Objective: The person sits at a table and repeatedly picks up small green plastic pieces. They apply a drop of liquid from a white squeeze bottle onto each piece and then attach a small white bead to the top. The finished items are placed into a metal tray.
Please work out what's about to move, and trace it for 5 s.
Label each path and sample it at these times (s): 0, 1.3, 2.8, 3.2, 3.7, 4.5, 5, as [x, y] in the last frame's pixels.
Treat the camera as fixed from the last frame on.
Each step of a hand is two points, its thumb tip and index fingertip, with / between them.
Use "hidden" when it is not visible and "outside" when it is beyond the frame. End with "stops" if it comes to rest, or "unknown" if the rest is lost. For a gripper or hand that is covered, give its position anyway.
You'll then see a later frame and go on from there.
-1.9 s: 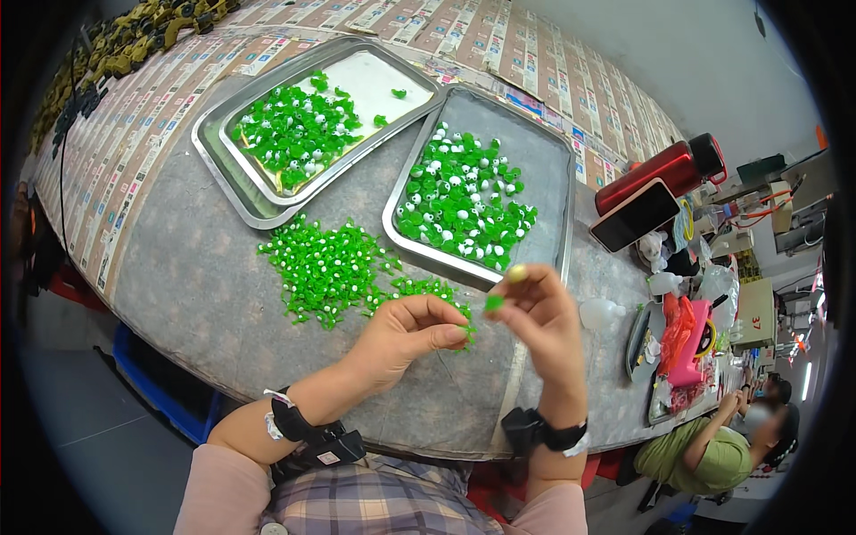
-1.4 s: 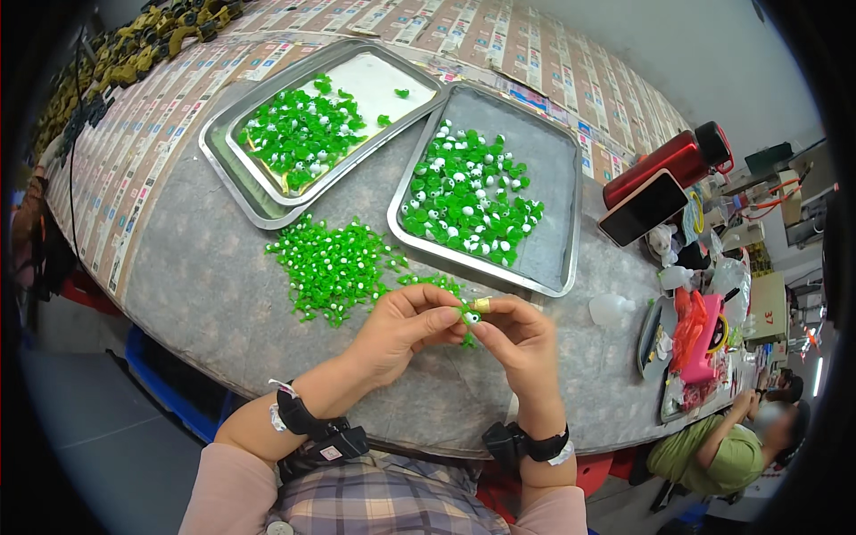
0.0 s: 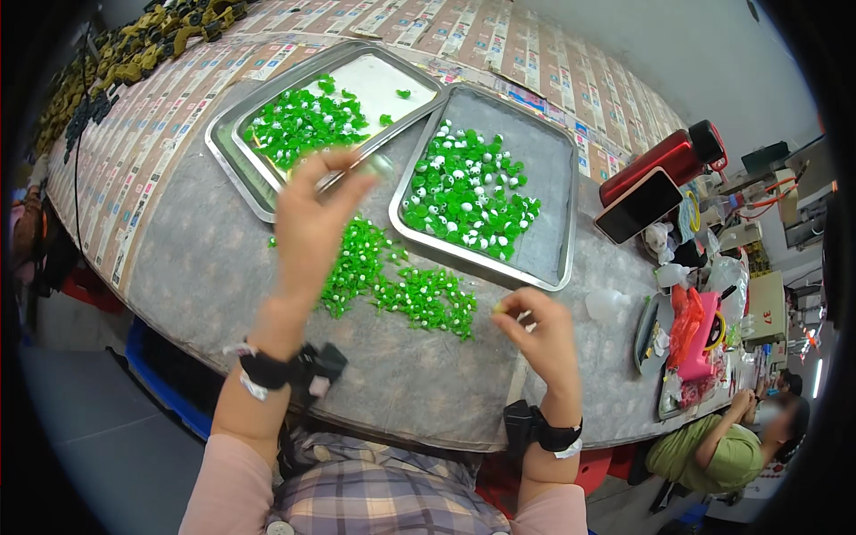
white squeeze bottle: [606, 305] [624, 298] [564, 329] [556, 332] [636, 296] [605, 308] [605, 308]
green piece with white bead: hidden hidden hidden hidden hidden [507, 251] [473, 320]
left hand: [365, 175]/[359, 162] [454, 316]/[466, 306] [448, 311]/[452, 316] [447, 318]/[450, 309] [446, 313]/[447, 304] unknown
right hand: [494, 321]/[502, 307] [615, 297]/[625, 283] [565, 342]/[580, 310] [562, 342]/[573, 315] [638, 299]/[641, 291] [512, 259]/[517, 250] [476, 327]/[472, 309]

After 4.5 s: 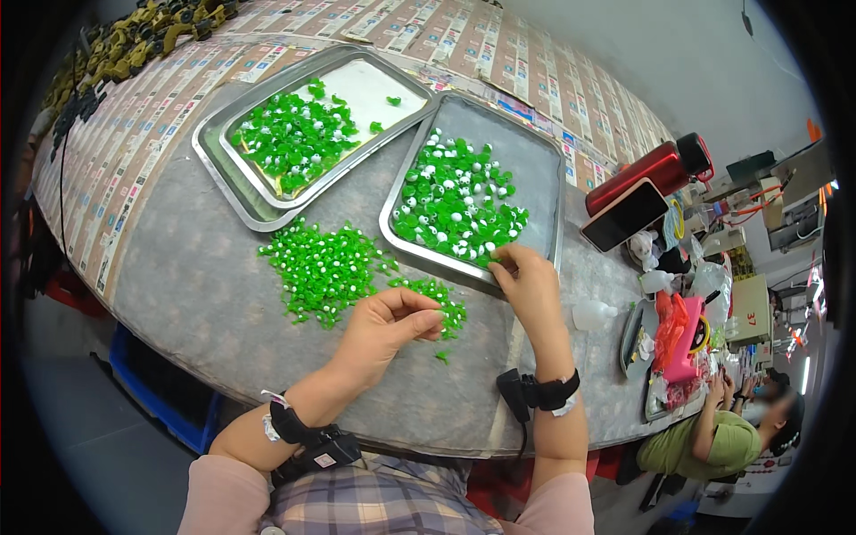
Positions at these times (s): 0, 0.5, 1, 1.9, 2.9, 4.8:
white squeeze bottle: [591, 316] [591, 316] [591, 316] [591, 316] [591, 316] [532, 342]
green piece with white bead: [492, 259] [462, 330] [454, 332] [457, 328] hidden hidden
right hand: [497, 267]/[502, 258] [464, 336]/[460, 319] [460, 335]/[455, 322] [466, 331]/[466, 310] [456, 356]/[460, 344] [531, 364]/[550, 327]

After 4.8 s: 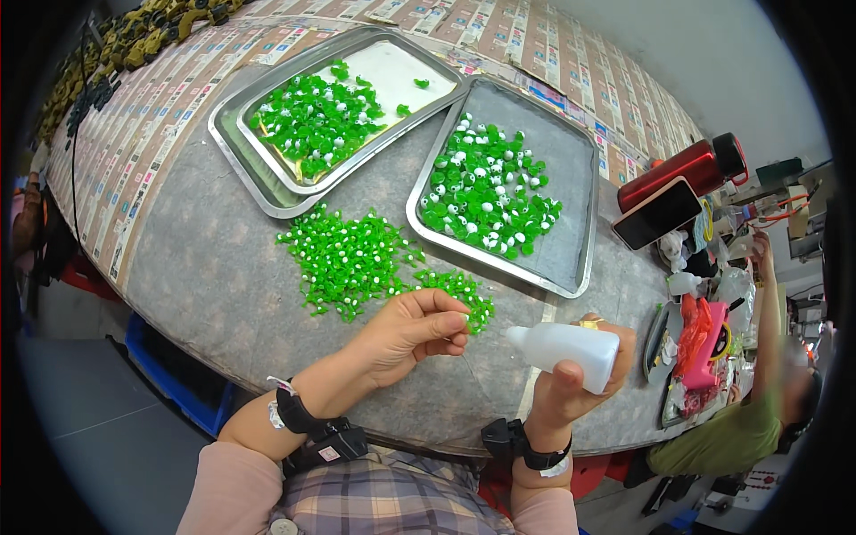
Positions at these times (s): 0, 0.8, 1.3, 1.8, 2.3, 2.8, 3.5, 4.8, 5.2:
white squeeze bottle: [571, 352] [580, 353] [590, 351] [624, 318] stops
green piece with white bead: hidden hidden hidden hidden [529, 247] [482, 319] [483, 327] hidden hidden
left hand: [457, 315]/[459, 313] [458, 318]/[460, 309] [458, 318]/[459, 306] [458, 316]/[456, 304] [457, 312]/[457, 303] [457, 313]/[464, 307] [467, 329]/[467, 320] [480, 320]/[486, 306] [463, 308]/[471, 299]
right hand: [569, 376]/[586, 333] [585, 372]/[597, 338] [595, 360]/[607, 329] [621, 320]/[635, 307] [533, 257]/[538, 242] [486, 327]/[493, 307] [491, 329]/[488, 307] [536, 316]/[538, 309] [519, 313]/[522, 305]

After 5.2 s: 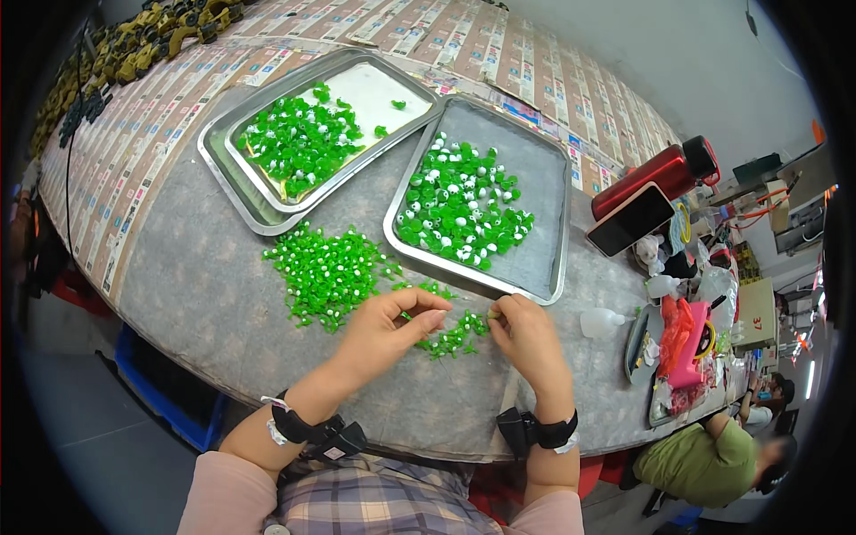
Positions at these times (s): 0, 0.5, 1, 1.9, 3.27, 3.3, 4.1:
white squeeze bottle: [601, 322] [601, 322] [610, 319] [542, 340] [576, 335] [589, 329] [600, 322]
small green plastic piece: hidden [457, 333] [457, 320] [447, 317] [444, 314] [444, 313] [438, 307]
left hand: [438, 316]/[446, 308] [442, 324]/[456, 324] [444, 322]/[455, 311] [437, 314]/[439, 313] [436, 316]/[437, 307] [435, 316]/[436, 307] [429, 306]/[430, 301]
right hand: [495, 321]/[498, 313] [484, 342]/[489, 328] [596, 321]/[609, 306] [534, 357]/[560, 327] [579, 337]/[591, 315] [590, 334]/[601, 312] [515, 270]/[515, 258]

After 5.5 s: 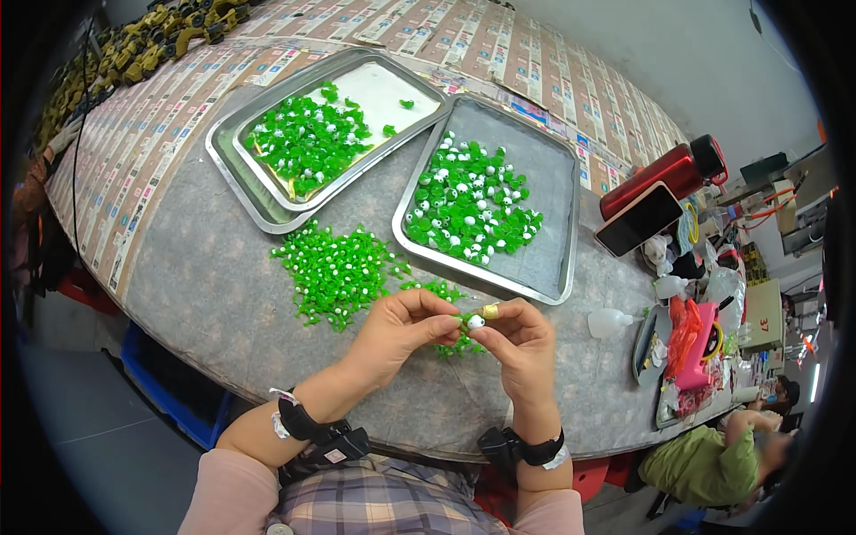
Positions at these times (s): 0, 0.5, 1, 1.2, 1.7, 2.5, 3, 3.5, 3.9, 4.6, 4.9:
small green plastic piece: [464, 320] [461, 325] [462, 329] [465, 327] [456, 310] [459, 336] [459, 339] [460, 343] stops
green piece with white bead: [476, 322] [470, 325] [470, 328] [474, 327] [467, 309] [469, 335] [468, 338] [469, 342] stops
left hand: [450, 319]/[455, 314] [453, 331]/[454, 322] [456, 337]/[452, 328] [458, 335]/[456, 325] [447, 313]/[444, 301] [451, 341]/[464, 322] [452, 347]/[460, 326] [453, 352]/[461, 331] [454, 353]/[464, 335] stops
right hand: [478, 330]/[487, 315] [478, 331]/[477, 314] [477, 333]/[471, 314] [496, 322]/[491, 301] [499, 339]/[505, 316] [473, 342]/[480, 320] [470, 348]/[474, 326] [475, 348]/[482, 330] [473, 352]/[479, 335] [475, 356]/[483, 333] [476, 358]/[494, 326]

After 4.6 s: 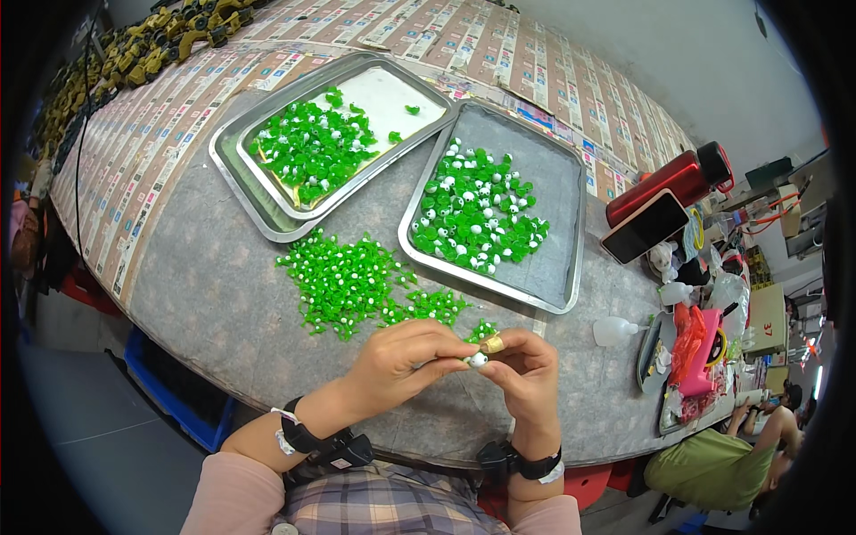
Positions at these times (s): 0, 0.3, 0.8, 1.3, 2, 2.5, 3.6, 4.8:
left hand: [462, 366]/[473, 348] [460, 367]/[474, 347] [459, 362]/[462, 350] [461, 365]/[462, 353] [460, 362]/[459, 349] [460, 363]/[456, 353] [455, 359]/[457, 348] [462, 347]/[470, 331]
right hand: [481, 367]/[490, 345] [482, 369]/[501, 337] [476, 374]/[493, 335] [483, 370]/[486, 344] [487, 357]/[479, 338] [485, 357]/[482, 338] [475, 367]/[483, 343] [504, 366]/[511, 355]

